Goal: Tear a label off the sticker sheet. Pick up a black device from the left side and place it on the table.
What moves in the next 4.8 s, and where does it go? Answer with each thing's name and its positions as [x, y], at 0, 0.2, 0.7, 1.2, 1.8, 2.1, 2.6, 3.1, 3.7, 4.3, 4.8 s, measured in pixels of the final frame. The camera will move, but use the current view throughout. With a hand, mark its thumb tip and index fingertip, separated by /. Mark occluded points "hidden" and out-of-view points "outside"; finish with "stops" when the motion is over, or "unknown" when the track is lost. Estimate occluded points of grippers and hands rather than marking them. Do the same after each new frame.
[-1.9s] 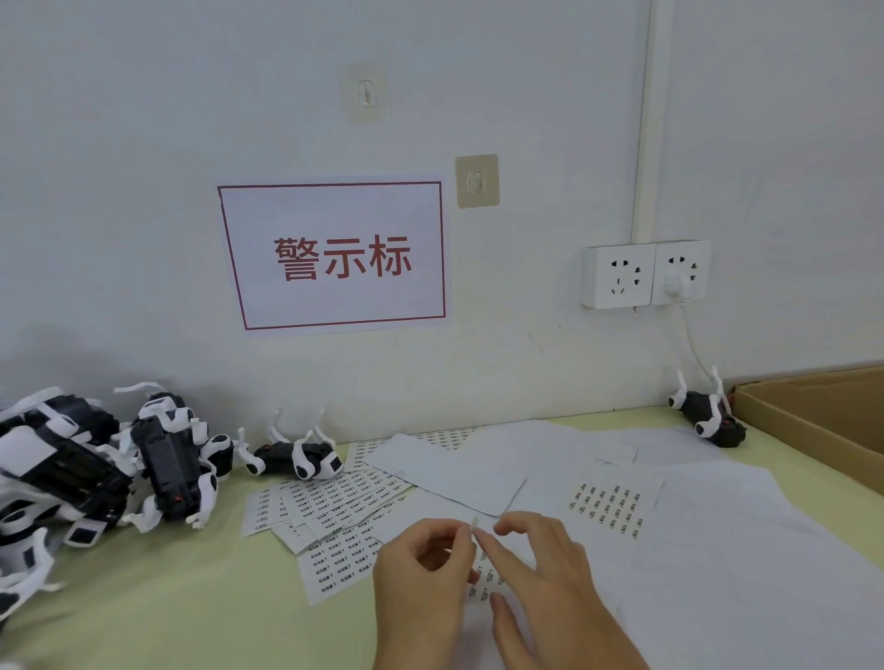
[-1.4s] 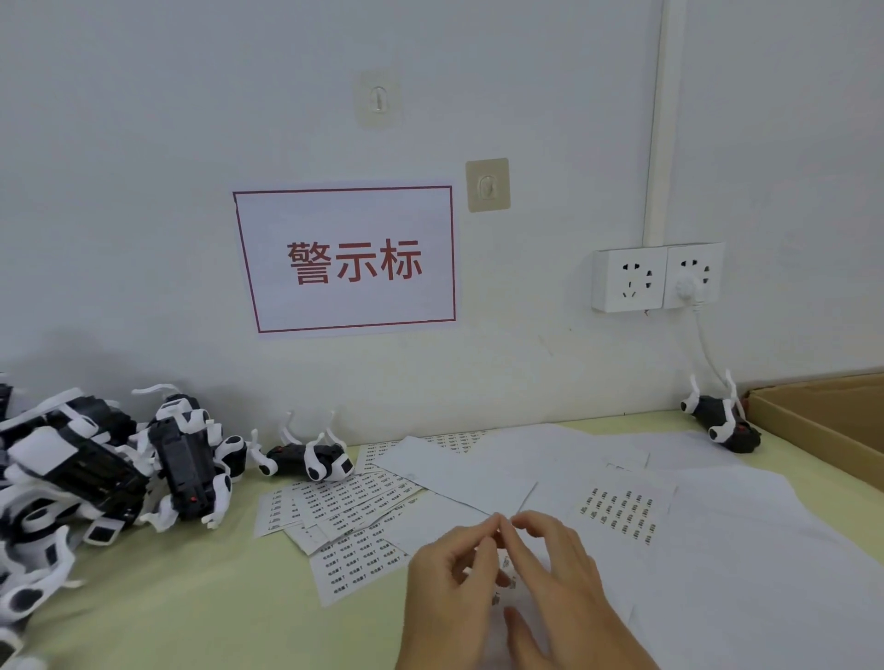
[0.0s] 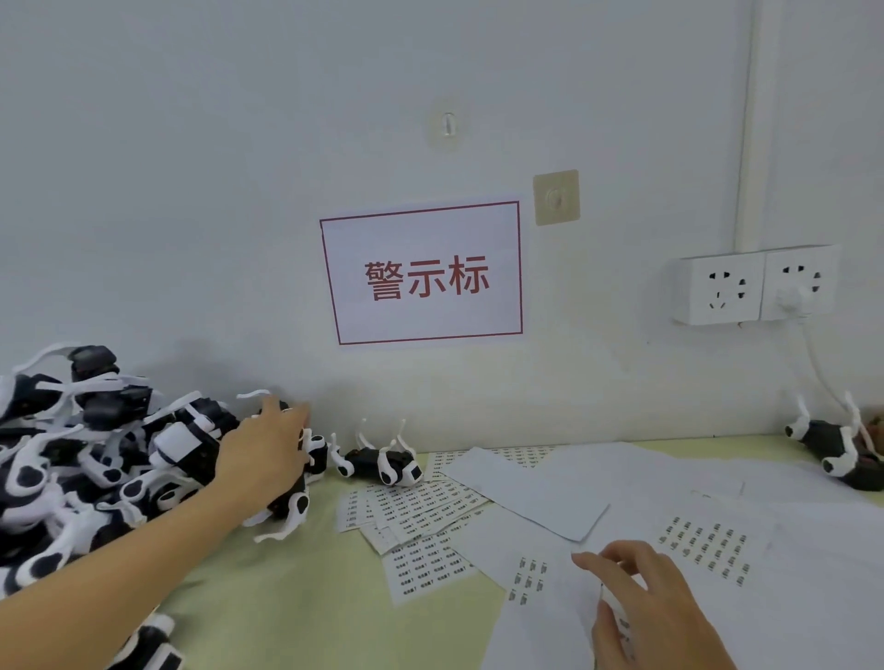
black and white robot dog toy: [283, 486] [316, 459] [583, 531] [587, 527] [532, 520] [510, 509] [524, 513] [527, 495] [505, 527] [525, 531] [528, 539]
small printed label: hidden hidden hidden hidden [635, 518] [636, 518] [638, 520] [637, 517] [625, 525] [620, 538] [560, 519]
left hand: [305, 441]/[296, 424] [333, 408]/[336, 397] [547, 498]/[543, 490] [553, 508]/[513, 470] [539, 532]/[506, 505] [512, 500]/[482, 503] [546, 533]/[495, 465] [525, 504]/[527, 460] [545, 505]/[503, 455] [563, 516]/[537, 456] [566, 527]/[548, 464]
right hand: [615, 667]/[576, 587] [590, 664]/[556, 588] [586, 568]/[629, 524] [603, 564]/[652, 525] [607, 560]/[641, 529] [618, 560]/[639, 533] [625, 558]/[635, 537] [622, 557]/[635, 532] [627, 553]/[624, 541] [629, 554]/[620, 558] [567, 525]/[570, 538]

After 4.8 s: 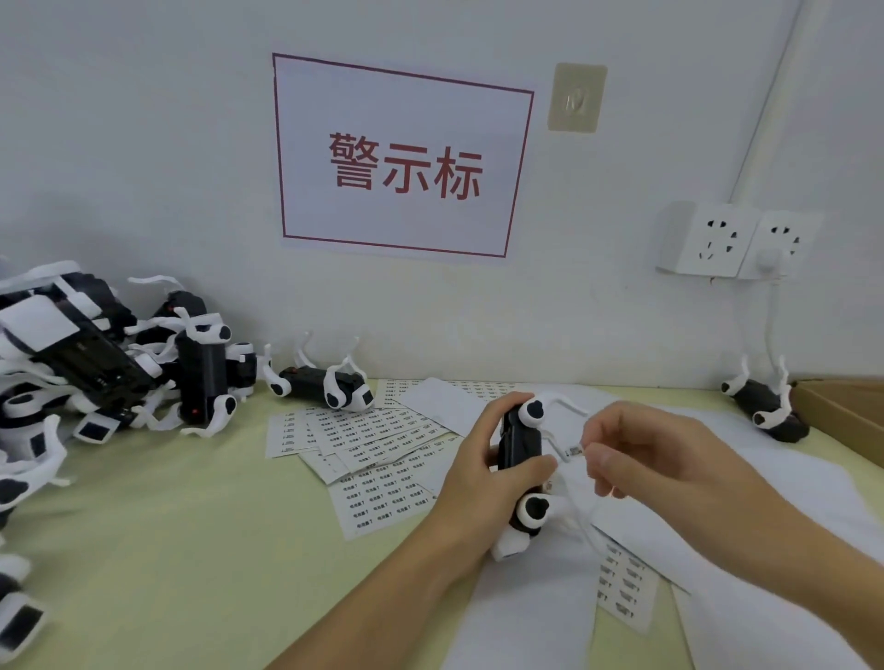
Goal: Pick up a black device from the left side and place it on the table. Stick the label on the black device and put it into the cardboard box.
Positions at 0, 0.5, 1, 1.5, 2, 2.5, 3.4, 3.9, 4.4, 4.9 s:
black and white robot dog toy: [521, 472] [511, 470] [514, 474] [509, 473] [522, 472] [539, 478] stops
small printed label: [573, 452] [530, 396] [530, 434] [527, 440] [540, 381] [537, 381] [527, 390] [523, 366] [523, 377] [550, 392]
left hand: [557, 462]/[540, 395] [549, 467]/[543, 400] [551, 468]/[547, 402] [547, 464]/[535, 395] [535, 432]/[514, 412] [532, 395]/[537, 387] [521, 388]/[531, 395] [524, 376]/[529, 376] [519, 375]/[531, 382] [548, 429]/[479, 407]
right hand: [579, 458]/[586, 473] [521, 399]/[531, 422] [525, 413]/[532, 428] [523, 419]/[528, 438] [559, 343]/[544, 387] [557, 344]/[544, 382] [532, 389]/[531, 398] [532, 362]/[523, 370] [527, 371]/[523, 382] [551, 384]/[555, 399]

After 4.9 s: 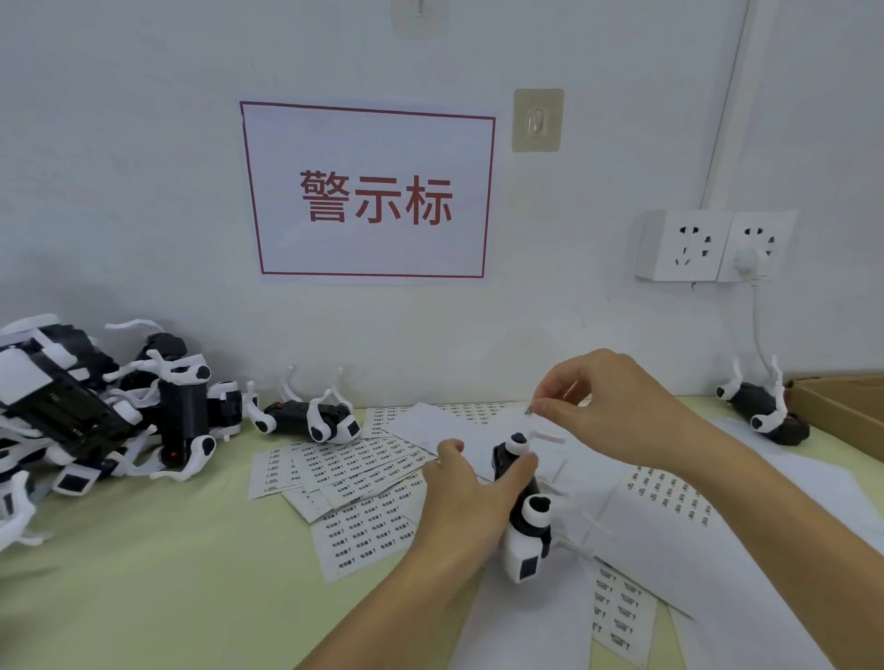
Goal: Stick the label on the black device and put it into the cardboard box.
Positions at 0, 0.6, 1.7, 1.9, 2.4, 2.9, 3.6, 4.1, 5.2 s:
black and white robot dog toy: [522, 503] [517, 499] [510, 500] [511, 499] [508, 500] [508, 501] [506, 500] [505, 501] [495, 500]
small printed label: [529, 412] [538, 442] [522, 461] [521, 462] [520, 463] [517, 462] hidden hidden [498, 460]
left hand: [531, 449]/[464, 431] [541, 475]/[520, 434] [538, 495]/[527, 421] [538, 490]/[526, 421] [534, 483]/[525, 420] [535, 472]/[526, 418] [525, 459]/[517, 416] [525, 459]/[516, 413] [499, 456]/[508, 419]
right hand: [530, 403]/[534, 418] [532, 430]/[538, 438] [512, 446]/[522, 456] [512, 446]/[522, 455] [512, 446]/[519, 456] [508, 445]/[516, 455] [505, 441]/[509, 450] [507, 435]/[512, 436] [527, 471]/[475, 451]

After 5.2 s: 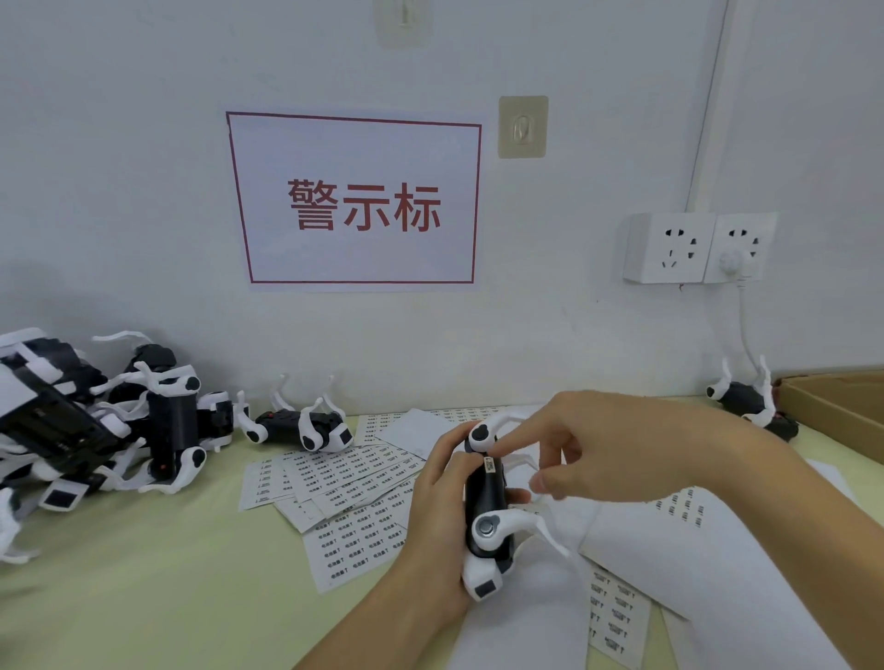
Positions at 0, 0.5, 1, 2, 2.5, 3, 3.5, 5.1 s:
black and white robot dog toy: [486, 506] [481, 503] [494, 508] [535, 449] [771, 449] outside outside hidden
small printed label: [489, 466] [481, 461] [494, 468] [556, 448] [793, 433] outside hidden hidden
left hand: [490, 461]/[498, 424] [485, 453]/[486, 424] [507, 480]/[506, 427] [473, 435]/[486, 458] unknown
right hand: [517, 476]/[465, 457] [537, 458]/[492, 486] [480, 423]/[469, 423] [579, 426]/[544, 405] [824, 430]/[768, 455] outside outside [741, 521]/[664, 545]

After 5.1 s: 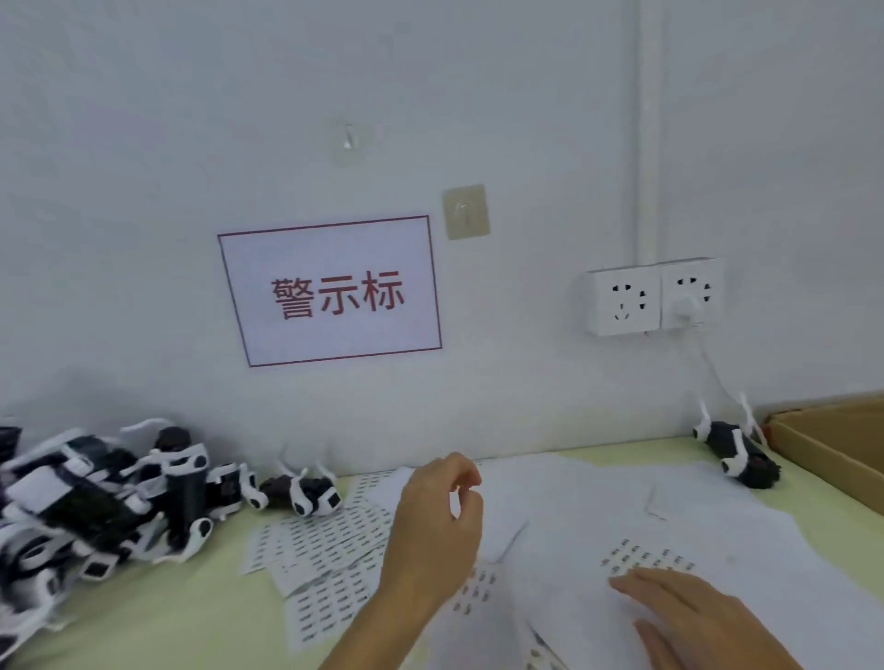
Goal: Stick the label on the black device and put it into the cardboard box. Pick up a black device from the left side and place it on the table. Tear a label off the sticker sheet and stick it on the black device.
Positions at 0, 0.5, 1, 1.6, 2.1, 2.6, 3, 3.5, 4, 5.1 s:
black and white robot dog toy: [294, 493] [296, 492] [317, 472] [400, 515] [388, 519] stops
narrow sticker sheet: [472, 624] [472, 624] [472, 624] [472, 624] [472, 624] [491, 609] [552, 648] [528, 616] [666, 639] [669, 652]
wide sticker sheet: [619, 594] [612, 594] [605, 595] [602, 597] [608, 603] [638, 627] [641, 628] [638, 622] hidden hidden
left hand: [467, 487]/[486, 483] [331, 502]/[328, 471] [343, 474]/[318, 440] [373, 492]/[380, 524] [477, 531]/[477, 513] outside/[600, 636] outside/[554, 575] [511, 553]/[501, 498] [637, 582]/[621, 548] [640, 598]/[656, 600]

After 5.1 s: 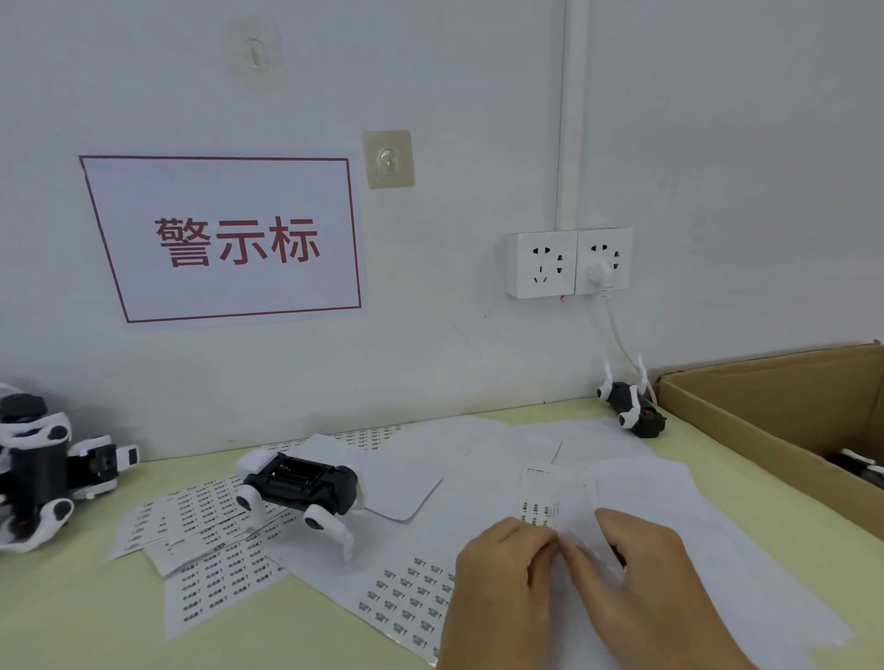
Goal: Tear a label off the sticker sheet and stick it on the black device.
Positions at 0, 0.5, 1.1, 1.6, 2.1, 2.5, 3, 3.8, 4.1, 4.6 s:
black and white robot dog toy: [300, 483] [300, 483] [300, 483] [300, 483] [300, 483] [300, 483] [300, 483] [300, 483] [307, 482] [319, 461]
narrow sticker sheet: [570, 580] [572, 576] [565, 582] [560, 608] stops
small printed label: hidden hidden [508, 510] [538, 514] [544, 506] [540, 509] [549, 523] [559, 532] [558, 532] [556, 522]
left hand: [548, 536]/[561, 537] [552, 539]/[558, 544] [500, 508]/[508, 516] [531, 513]/[535, 520] [545, 526]/[537, 508] [534, 516]/[542, 525] [536, 519]/[542, 533] [486, 450]/[503, 449] [258, 463]/[323, 424] [344, 483]/[329, 468]
right hand: [558, 543]/[604, 573] [553, 542]/[571, 572] [570, 536]/[605, 476] [570, 522]/[547, 535] [561, 524]/[539, 515] [559, 533]/[535, 521] [555, 533]/[546, 541] [562, 532]/[564, 550] [563, 532]/[562, 547] [562, 525]/[559, 539]

